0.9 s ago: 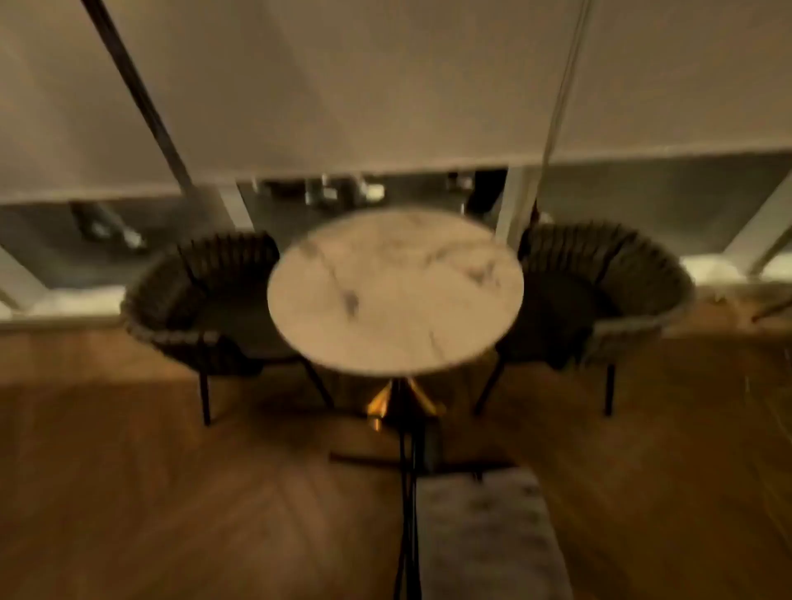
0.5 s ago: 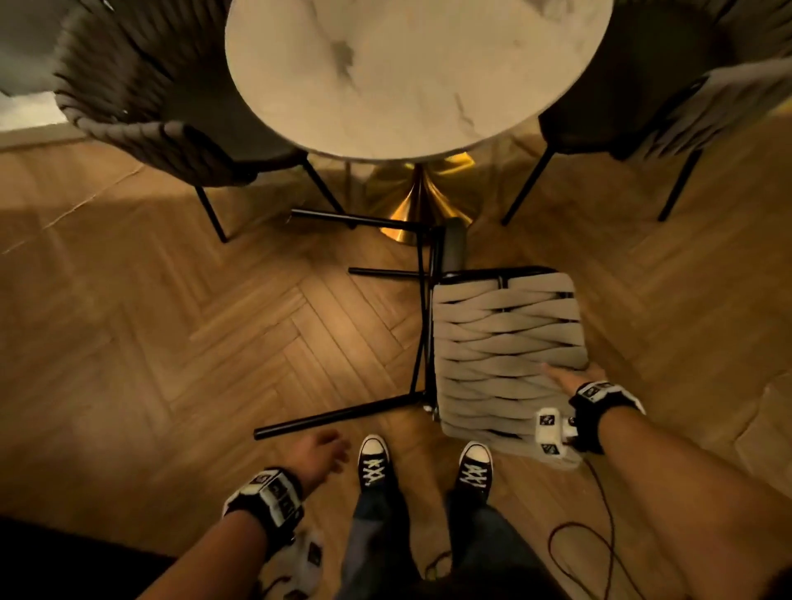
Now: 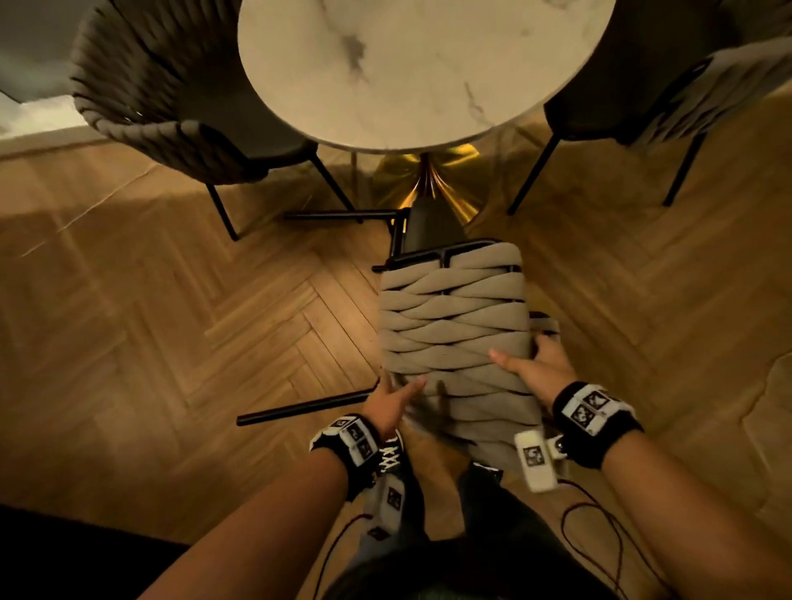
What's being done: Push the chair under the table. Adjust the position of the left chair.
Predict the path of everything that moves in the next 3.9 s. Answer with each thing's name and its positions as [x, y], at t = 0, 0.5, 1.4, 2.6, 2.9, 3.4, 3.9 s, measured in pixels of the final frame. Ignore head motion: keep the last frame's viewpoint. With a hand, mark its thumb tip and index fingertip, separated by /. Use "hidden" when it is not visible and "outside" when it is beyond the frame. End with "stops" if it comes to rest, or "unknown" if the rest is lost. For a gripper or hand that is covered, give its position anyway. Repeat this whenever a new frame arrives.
gray woven armchair: [445, 336] [475, 323] [381, 353] [428, 271] [433, 267] [393, 251] [393, 251]
left hand: [433, 371]/[409, 369] [400, 340]/[414, 361] [234, 373]/[269, 385] [305, 253]/[311, 264] [286, 250]/[298, 265] [179, 191]/[185, 201] [138, 132]/[120, 125]
right hand: [492, 350]/[511, 340] [402, 334]/[433, 328] [481, 390]/[519, 392] [497, 269]/[568, 276] [441, 225]/[464, 229] [225, 151]/[228, 154] [175, 136]/[190, 124]

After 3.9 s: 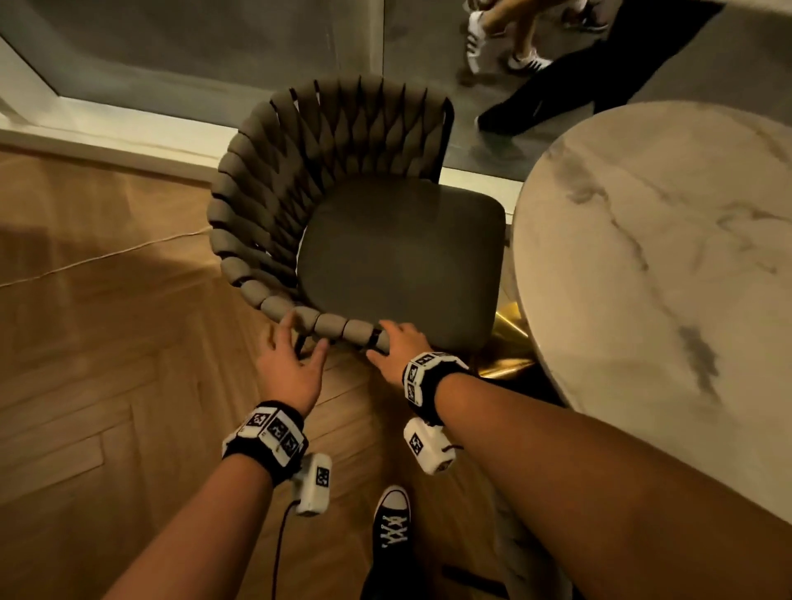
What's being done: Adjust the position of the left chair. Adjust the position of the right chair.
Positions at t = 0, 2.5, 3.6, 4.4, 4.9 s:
gray woven armchair: [359, 229] outside stops

